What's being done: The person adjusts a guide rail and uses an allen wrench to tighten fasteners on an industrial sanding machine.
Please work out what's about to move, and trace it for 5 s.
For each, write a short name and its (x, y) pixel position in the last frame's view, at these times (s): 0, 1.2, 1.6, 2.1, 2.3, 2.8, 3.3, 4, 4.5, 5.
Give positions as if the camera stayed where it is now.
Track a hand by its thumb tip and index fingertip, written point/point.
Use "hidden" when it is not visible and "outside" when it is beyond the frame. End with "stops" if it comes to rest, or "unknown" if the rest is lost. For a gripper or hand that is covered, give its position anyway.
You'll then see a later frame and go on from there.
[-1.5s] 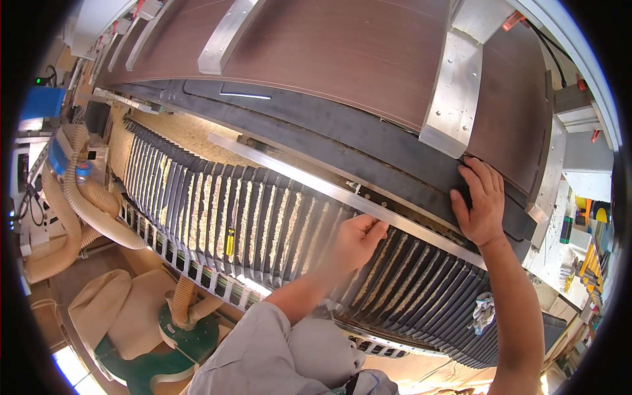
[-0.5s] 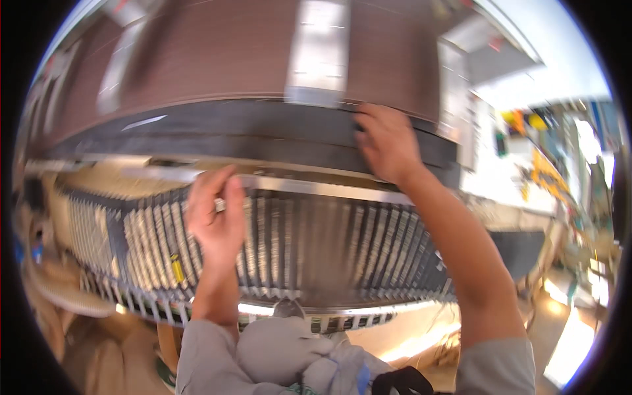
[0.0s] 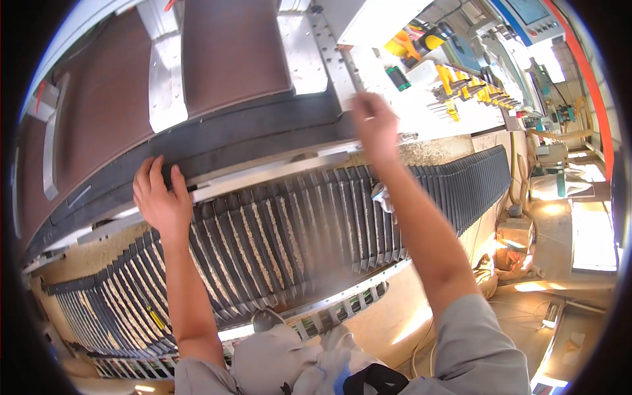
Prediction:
long aluminum guide rail: (242, 179) (205, 188) (173, 205) (173, 205) (173, 205) (168, 198) (169, 200) (180, 197) stops
longer silver allen wrench: (80, 196) (80, 196) (87, 190) (73, 188) (102, 244) (129, 233) (127, 234) (127, 234) (179, 232) (203, 222)
shorter silver allen wrench: hidden (370, 150) (395, 86) (300, 159) (301, 176) (289, 165) (285, 166) (282, 166) (276, 210) (249, 211)
left hand: (174, 166)/(163, 155) (191, 198)/(179, 192) (80, 197)/(79, 191) (75, 207)/(72, 207) (117, 246)/(118, 245) (138, 203)/(149, 211) (137, 204)/(147, 215) (135, 204)/(148, 213) (191, 228)/(208, 220) (219, 225)/(227, 210)
right hand: (351, 107)/(354, 102) (373, 178)/(369, 169) (385, 111)/(382, 109) (301, 190)/(299, 185) (294, 187)/(291, 186) (294, 169)/(282, 169) (285, 173)/(277, 170) (280, 171)/(274, 168) (272, 233)/(270, 230) (248, 224)/(248, 220)

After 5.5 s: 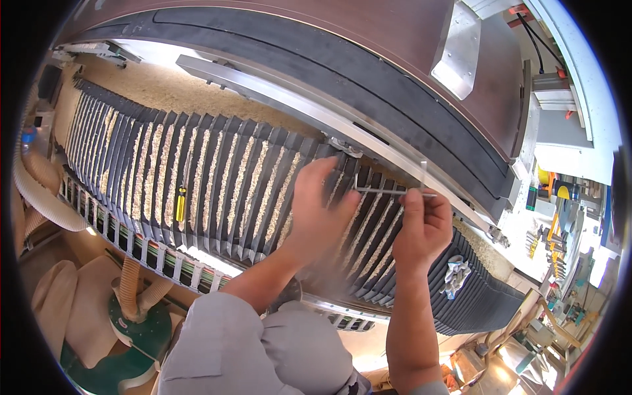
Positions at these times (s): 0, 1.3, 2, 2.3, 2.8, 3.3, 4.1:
longer silver allen wrench: (392, 192) (362, 173) (368, 175) (367, 178) (346, 168) (338, 165) (320, 154)
shorter silver allen wrench: (424, 176) (383, 188) (406, 189) (416, 190) (439, 175) (464, 158) (452, 140)
left hand: (352, 188)/(345, 164) (355, 166)/(354, 167) (399, 203)/(404, 199) (362, 184)/(360, 183) (354, 168)/(362, 166) (328, 160)/(342, 181) (325, 160)/(306, 157)
right hand: (406, 193)/(410, 191) (374, 198)/(378, 190) (414, 204)/(418, 193) (401, 196)/(397, 198) (383, 184)/(381, 185) (459, 178)/(459, 178) (452, 155)/(453, 159)

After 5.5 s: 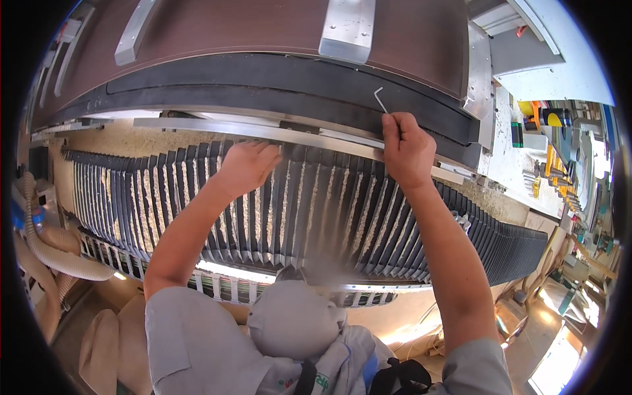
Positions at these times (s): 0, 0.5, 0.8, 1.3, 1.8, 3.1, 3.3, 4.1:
longer silver allen wrench: (278, 152) (338, 184) (355, 180) (354, 178) (356, 175) (319, 156) (316, 159) (298, 159)
left hand: (277, 159)/(273, 156) (309, 167)/(319, 166) (315, 159)/(330, 160) (312, 160)/(326, 159) (312, 161)/(325, 159) (320, 160)/(318, 169) (314, 163)/(294, 164) (268, 150)/(277, 153)

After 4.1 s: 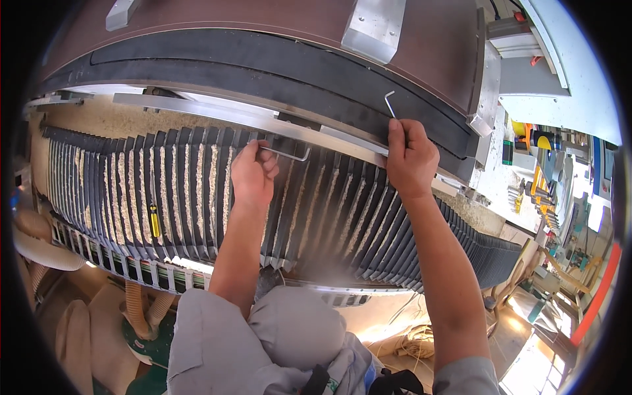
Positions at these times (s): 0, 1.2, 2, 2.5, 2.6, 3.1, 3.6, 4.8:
longer silver allen wrench: (284, 154) (286, 159) (288, 190) (244, 176) (249, 187) (273, 235) (261, 210) (178, 129)
shorter silver allen wrench: (390, 107) (387, 101) (298, 198) (251, 175) (243, 181) (316, 175) hidden (302, 109)
left hand: (254, 141)/(264, 145) (279, 152)/(281, 151) (270, 191)/(279, 190) (256, 215)/(251, 193) (254, 214)/(252, 193) (234, 206)/(232, 205) (272, 211)/(269, 215) (163, 114)/(169, 117)
right hand: (394, 123)/(398, 129) (392, 117)/(396, 122) (308, 208)/(308, 201) (270, 189)/(269, 193) (266, 193)/(265, 199) (325, 193)/(323, 188) (291, 231)/(293, 226) (307, 104)/(311, 99)

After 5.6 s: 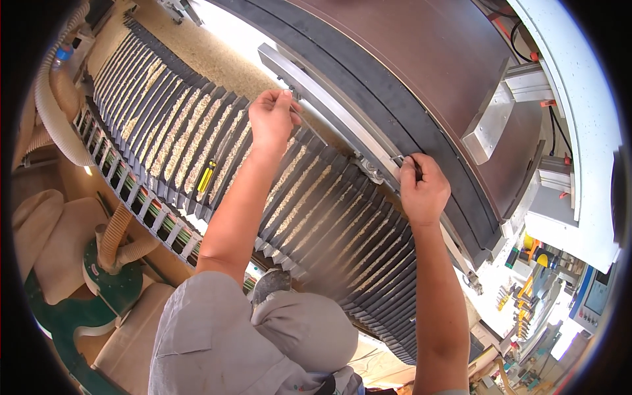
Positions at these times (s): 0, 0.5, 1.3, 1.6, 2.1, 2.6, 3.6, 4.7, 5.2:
longer silver allen wrench: (307, 124) (308, 134) (302, 126) (303, 127) (284, 104) (291, 114) (297, 115) (297, 118) (281, 91)
left hand: (287, 91)/(291, 98) (275, 93)/(293, 117) (281, 91)/(291, 111) (280, 92)/(284, 101) (267, 84)/(273, 91) (273, 77)/(280, 81) (269, 85)/(276, 89) (269, 83)/(278, 89) (267, 80)/(279, 105)

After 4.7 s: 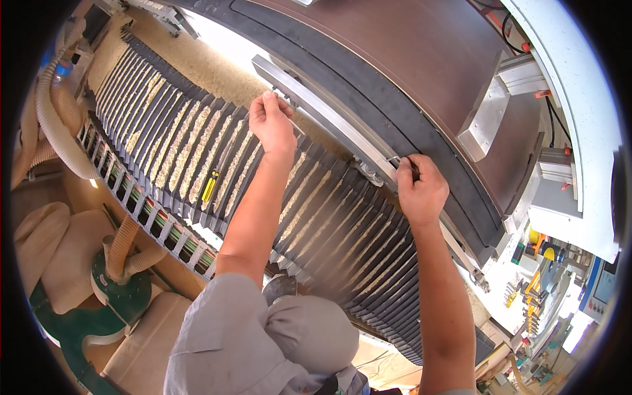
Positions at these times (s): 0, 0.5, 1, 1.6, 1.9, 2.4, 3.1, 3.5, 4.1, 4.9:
longer silver allen wrench: (295, 126) (278, 100) (279, 93) (270, 123) (316, 174) (385, 255) (429, 253) (425, 247) (429, 250) (430, 251)
shorter silver allen wrench: (397, 161) (397, 164) (400, 161) (406, 230) (409, 237) (412, 248) (415, 259) (410, 247) (400, 228) (415, 228)
left hand: (266, 92)/(275, 98) (264, 90)/(278, 113) (274, 88)/(278, 109) (244, 92)/(252, 106) (356, 223)/(355, 234) (386, 264)/(390, 266) (420, 250)/(422, 248) (413, 239)/(409, 238) (420, 240)/(420, 242) (433, 247)/(435, 249)
right hand: (409, 160)/(411, 159) (409, 163)/(412, 163) (409, 163)/(413, 162) (418, 229)/(423, 225) (389, 271)/(384, 266) (389, 282)/(396, 275) (440, 260)/(436, 255) stops

